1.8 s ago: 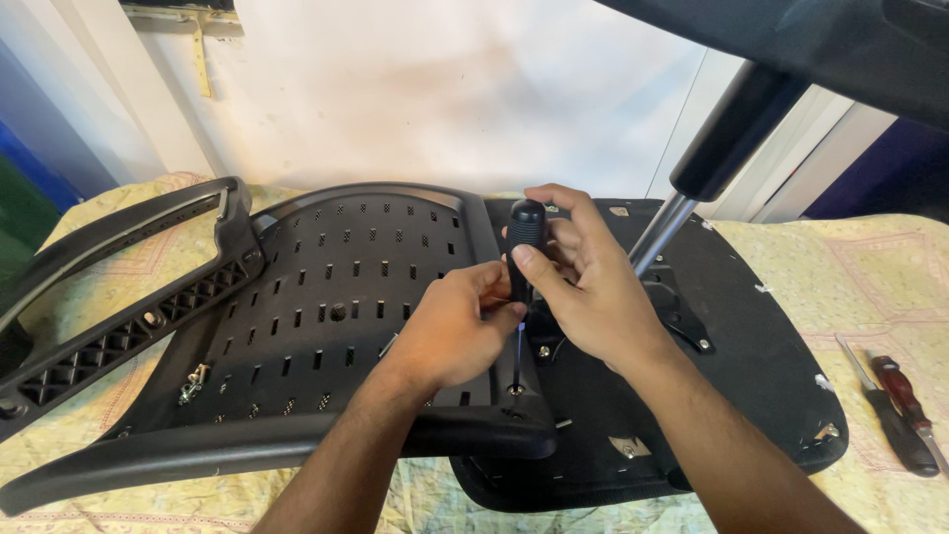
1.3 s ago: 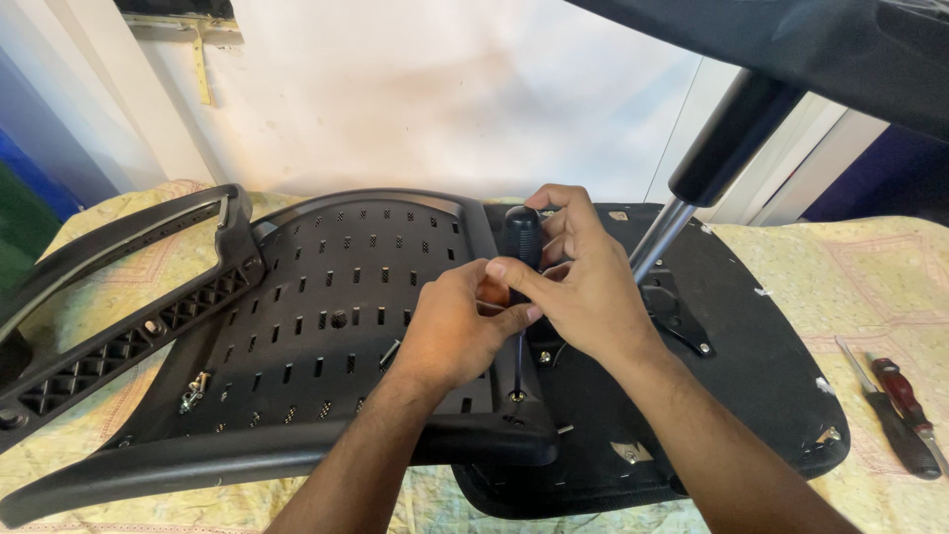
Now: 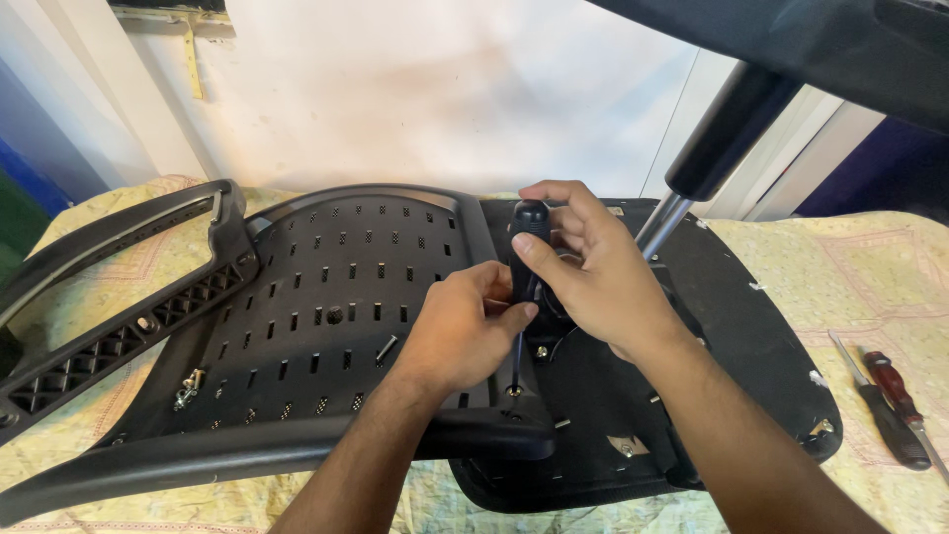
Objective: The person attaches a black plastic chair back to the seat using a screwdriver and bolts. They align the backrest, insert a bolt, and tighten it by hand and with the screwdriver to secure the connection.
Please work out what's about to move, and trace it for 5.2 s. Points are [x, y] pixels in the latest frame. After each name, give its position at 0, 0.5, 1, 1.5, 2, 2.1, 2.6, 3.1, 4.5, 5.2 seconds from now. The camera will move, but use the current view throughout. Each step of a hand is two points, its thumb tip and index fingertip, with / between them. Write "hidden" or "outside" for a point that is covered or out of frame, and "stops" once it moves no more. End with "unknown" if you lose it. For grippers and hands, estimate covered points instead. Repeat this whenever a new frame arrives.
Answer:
black ribbed-handle screwdriver: [525, 277] [524, 276] [523, 280] [516, 279] [536, 282] [538, 283] [568, 269] [588, 277] [484, 306] [585, 289]
dark metal bolt: hidden hidden hidden hidden [463, 353] [463, 353] [466, 359] [499, 336] hidden hidden
left hand: [536, 309]/[525, 294] [545, 309]/[514, 291] [547, 309]/[523, 296] [538, 308]/[528, 292] [452, 328]/[450, 308] [457, 345]/[452, 320] [445, 350]/[445, 344] [490, 314]/[484, 325] [440, 309]/[452, 309] [510, 400]/[523, 381]
right hand: [517, 243]/[520, 197] [500, 249]/[538, 201] [511, 242]/[520, 201] [511, 251]/[516, 195] [517, 254]/[545, 208] [521, 250]/[540, 214] [562, 231]/[583, 202] [560, 231]/[566, 197] [441, 331]/[447, 323] [561, 209]/[563, 208]

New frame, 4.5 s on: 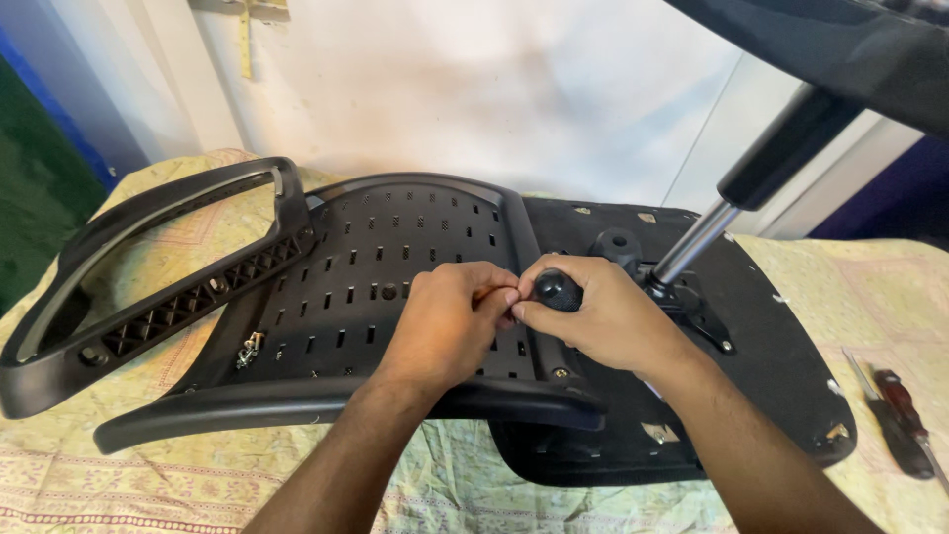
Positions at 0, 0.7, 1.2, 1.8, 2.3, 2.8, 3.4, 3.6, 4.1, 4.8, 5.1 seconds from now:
black ribbed-handle screwdriver: [553, 291] [669, 276] [691, 282] [672, 276] [630, 269] [630, 270] [645, 270] [632, 270] [621, 273] [619, 257] [617, 259]
left hand: [512, 292]/[520, 293] [567, 381]/[579, 364] [584, 393]/[588, 380] [574, 393]/[577, 374] [576, 392]/[580, 379] [573, 388]/[584, 375] [565, 381]/[592, 376] [566, 386]/[590, 372] [580, 400]/[570, 380] [581, 390]/[583, 382] [583, 393]/[583, 384]
right hand: [513, 310]/[515, 305] [655, 202]/[653, 203] [701, 207]/[689, 202] [746, 175]/[676, 180] [675, 193]/[618, 175] [684, 198]/[611, 166] [626, 211]/[663, 174] [704, 189]/[637, 150] [606, 237]/[632, 169] [618, 203]/[610, 142] [636, 207]/[619, 138]

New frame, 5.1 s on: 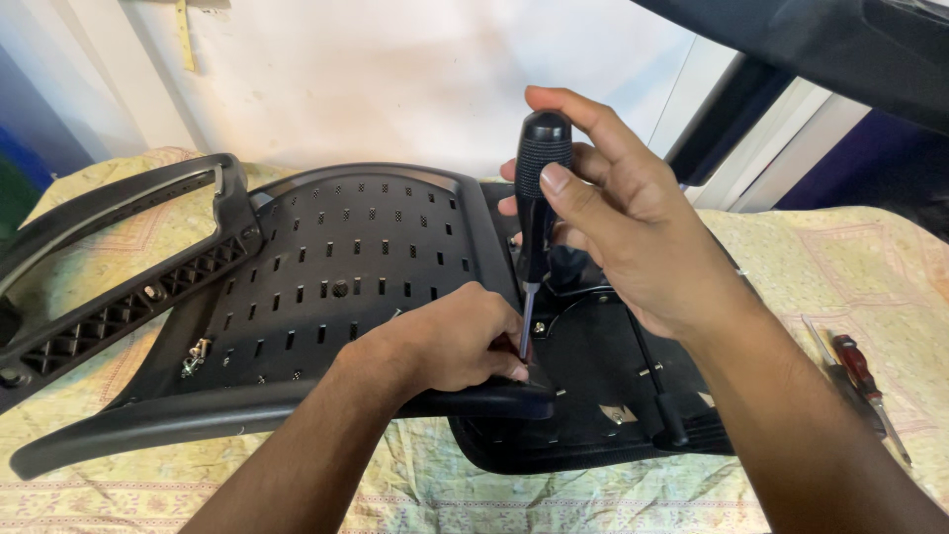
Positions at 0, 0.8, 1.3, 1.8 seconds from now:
right hand: [548, 175]/[532, 101] [569, 159]/[529, 91] [622, 136]/[549, 105] [528, 161]/[537, 116]

